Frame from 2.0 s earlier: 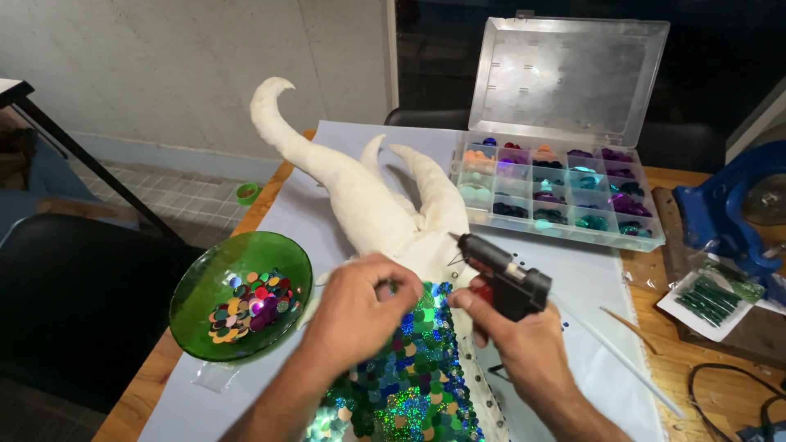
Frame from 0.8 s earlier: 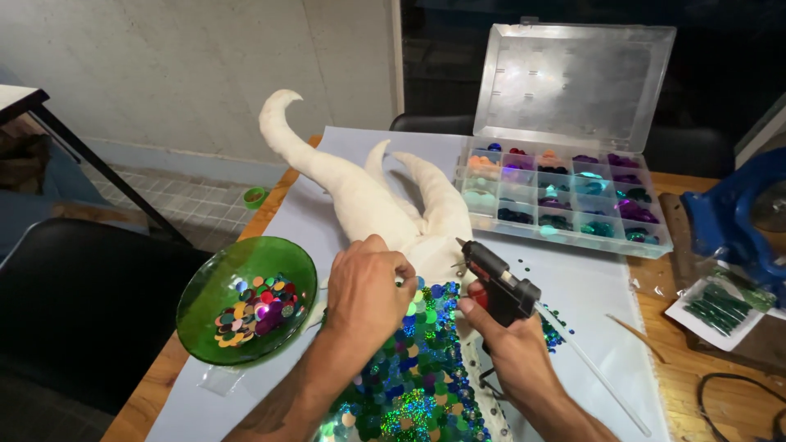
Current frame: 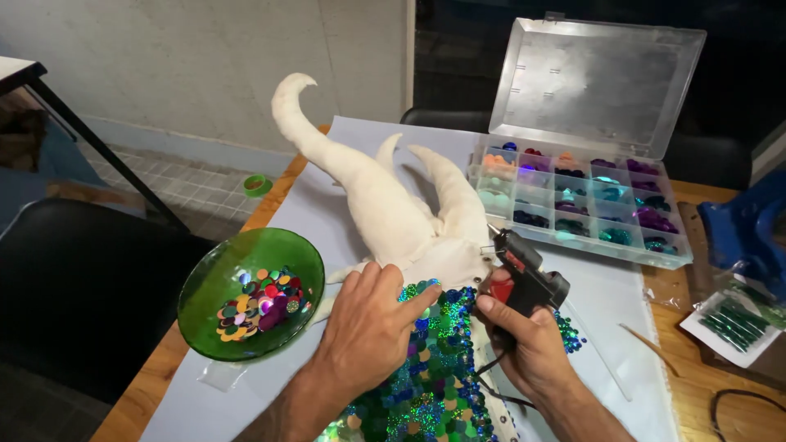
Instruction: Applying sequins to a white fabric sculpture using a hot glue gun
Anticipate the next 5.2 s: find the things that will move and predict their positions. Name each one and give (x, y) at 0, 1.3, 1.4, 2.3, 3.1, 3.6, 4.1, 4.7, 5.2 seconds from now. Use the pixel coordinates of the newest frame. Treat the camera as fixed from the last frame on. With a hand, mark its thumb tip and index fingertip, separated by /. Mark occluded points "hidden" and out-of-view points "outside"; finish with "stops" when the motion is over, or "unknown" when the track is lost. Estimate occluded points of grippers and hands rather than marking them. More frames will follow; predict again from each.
black hot glue gun: (528, 275) (526, 276) (527, 275) (533, 278) (513, 282) (503, 294) (500, 291) (497, 295) (526, 278)
purple sequin: hidden hidden hidden hidden (264, 286) (284, 282) (350, 278) (417, 270) (439, 282)
left hand: (406, 310)/(439, 285) (409, 310)/(432, 284) (381, 312)/(407, 276) (263, 287)/(268, 282) (266, 288)/(268, 286) (278, 287)/(279, 284) (347, 284)/(349, 278) (409, 271)/(415, 272) (435, 279)/(441, 289)
right hand: (483, 302)/(496, 274) (482, 308)/(495, 276) (487, 309)/(500, 274) (488, 308)/(496, 273) (486, 308)/(481, 297) (495, 294)/(491, 337) (490, 293)/(500, 340) (482, 299)/(513, 335) (496, 289)/(486, 279)

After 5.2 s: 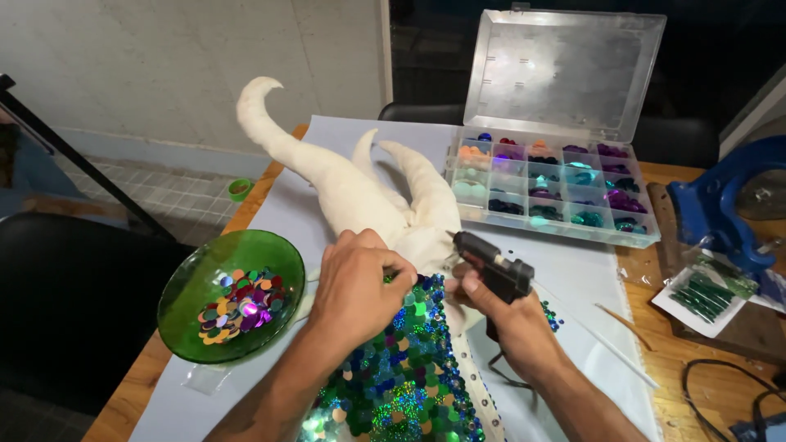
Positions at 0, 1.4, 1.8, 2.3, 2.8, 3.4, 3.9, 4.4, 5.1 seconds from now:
black hot glue gun: (495, 268) (494, 264) (508, 265) (519, 260) (491, 280) (482, 283) (481, 287) (500, 264) (503, 252)
blue glitter sequin: hidden hidden hidden hidden (266, 282) (310, 278) (321, 271) (395, 273) (427, 274)
left hand: (407, 274)/(414, 284) (399, 298)/(419, 276) (300, 282)/(312, 263) (273, 305)/(276, 295) (258, 292)/(262, 283) (302, 282)/(305, 281) (314, 277)/(316, 268) (389, 276)/(391, 270) (421, 266)/(421, 273)
right hand: (466, 280)/(458, 271) (455, 291)/(465, 271) (467, 286)/(471, 266) (478, 279)/(484, 256) (476, 288)/(493, 335) (469, 287)/(483, 331) (466, 294)/(485, 327) (458, 294)/(465, 272) (456, 279)/(467, 260)

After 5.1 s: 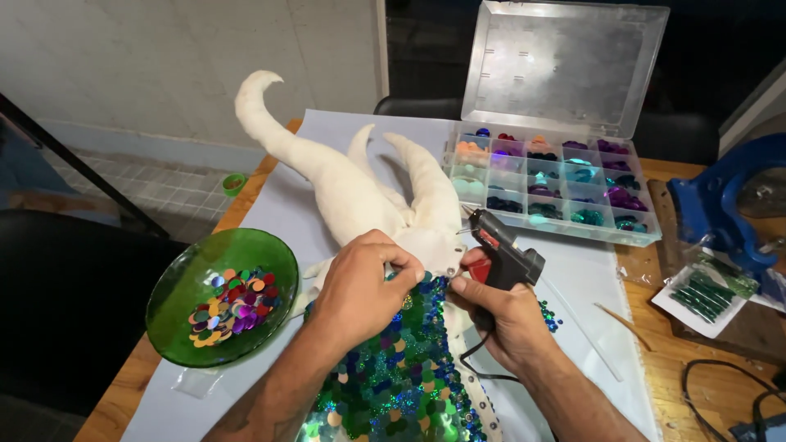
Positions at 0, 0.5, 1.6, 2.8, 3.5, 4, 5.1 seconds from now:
black hot glue gun: (504, 253) (505, 254) (507, 259) (545, 263) (542, 256) (535, 257) (493, 258)
dark green sequin: hidden hidden hidden hidden (224, 288) (226, 297) (286, 266)
left hand: (419, 268)/(419, 275) (423, 267)/(423, 271) (402, 299)/(426, 274) (235, 312)/(238, 295) (230, 299)/(231, 282) (229, 298)/(229, 298) (281, 278)/(282, 263)
right hand: (454, 281)/(466, 261) (456, 286)/(467, 264) (460, 288)/(469, 269) (496, 285)/(498, 272) (495, 287)/(500, 273) (489, 289)/(495, 277) (455, 286)/(461, 268)

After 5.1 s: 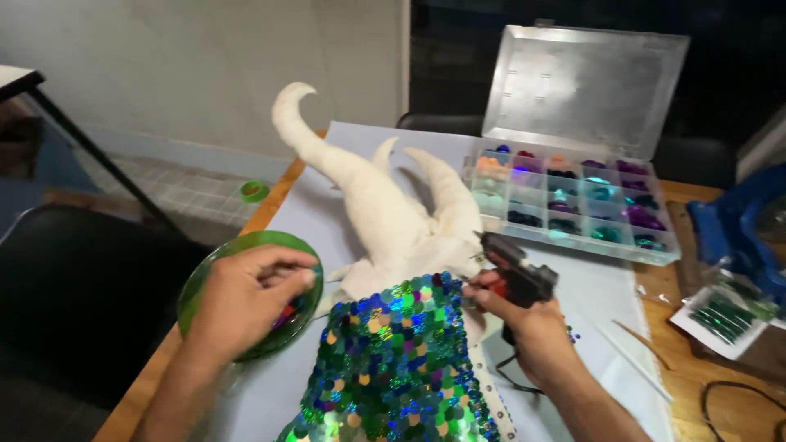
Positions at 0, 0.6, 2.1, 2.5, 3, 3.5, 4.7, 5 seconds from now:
black hot glue gun: (516, 269) (541, 255) (512, 296) (508, 294) (510, 295) (519, 268) (537, 254) (537, 257)
dark green sequin: (317, 268) (443, 286) (429, 297) (428, 298) (428, 299) (443, 279) (468, 273) (467, 279)
left hand: (312, 279)/(313, 265) (435, 291)/(443, 288) (412, 314)/(425, 317) (408, 314)/(422, 315) (416, 302)/(424, 294) (439, 282)/(442, 273) (462, 274)/(465, 269) (450, 311)/(468, 280)
right hand: (478, 295)/(484, 278) (498, 285)/(498, 270) (500, 299)/(502, 329) (491, 296)/(512, 332) (492, 300)/(512, 331) (479, 284)/(487, 279) (494, 271)/(498, 264) (494, 272)/(497, 264)

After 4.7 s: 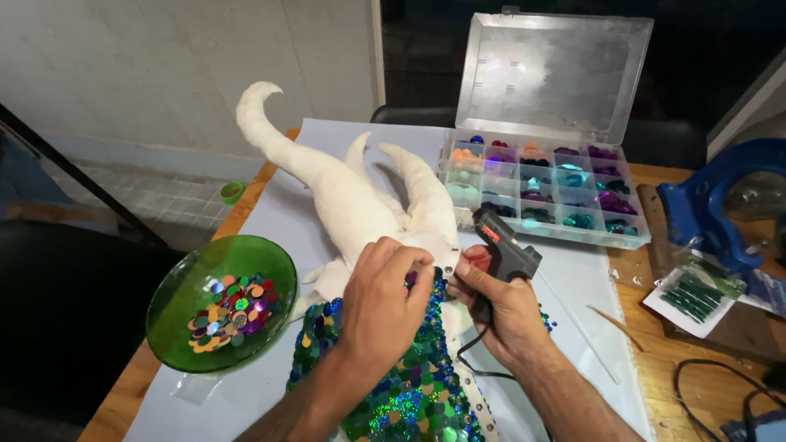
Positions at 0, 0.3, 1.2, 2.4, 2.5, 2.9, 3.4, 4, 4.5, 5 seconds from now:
black hot glue gun: (504, 247) (503, 250) (501, 252) (511, 252) (510, 251) (509, 254) (503, 250) (524, 242) stops
left hand: (427, 272)/(429, 266) (417, 309)/(433, 278) (415, 306)/(429, 275) (351, 387)/(370, 333) (344, 400)/(352, 343) (323, 390)/(313, 340) (341, 339)/(321, 298) (238, 349)/(232, 322) (240, 329)/(245, 313) (226, 315)/(235, 314)
right hand: (461, 266)/(466, 258) (461, 267)/(464, 258) (460, 270)/(466, 263) (465, 270)/(476, 266) (466, 271)/(475, 265) (466, 273)/(471, 260) (458, 275)/(471, 261) (475, 256)/(486, 241) (473, 260)/(482, 251) (479, 259)/(485, 251)

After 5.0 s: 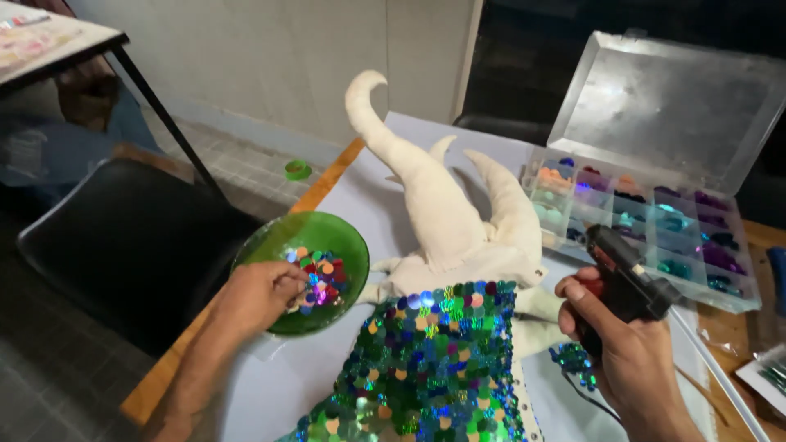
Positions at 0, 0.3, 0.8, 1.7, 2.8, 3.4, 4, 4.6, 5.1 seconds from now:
black hot glue gun: (626, 277) (604, 278) (612, 267) (576, 275) (597, 278) (589, 275) (592, 278) (597, 279) (600, 275)
teal green sequin: (302, 280) (344, 284) (402, 260) hidden hidden hidden hidden hidden hidden
left hand: (301, 284)/(308, 285) (329, 298)/(341, 282) (394, 265)/(405, 258) (452, 331)/(457, 337) (478, 334)/(483, 344) (481, 342)/(483, 342) (486, 337)/(492, 337) (499, 341)/(498, 338) (479, 357)/(488, 361)
right hand: (572, 287)/(579, 280) (555, 289)/(561, 274) (576, 271)/(563, 262) (521, 290)/(547, 268) (533, 289)/(558, 279) (520, 293)/(553, 280) (529, 292)/(553, 280) (536, 289)/(558, 282) (540, 289)/(565, 278)

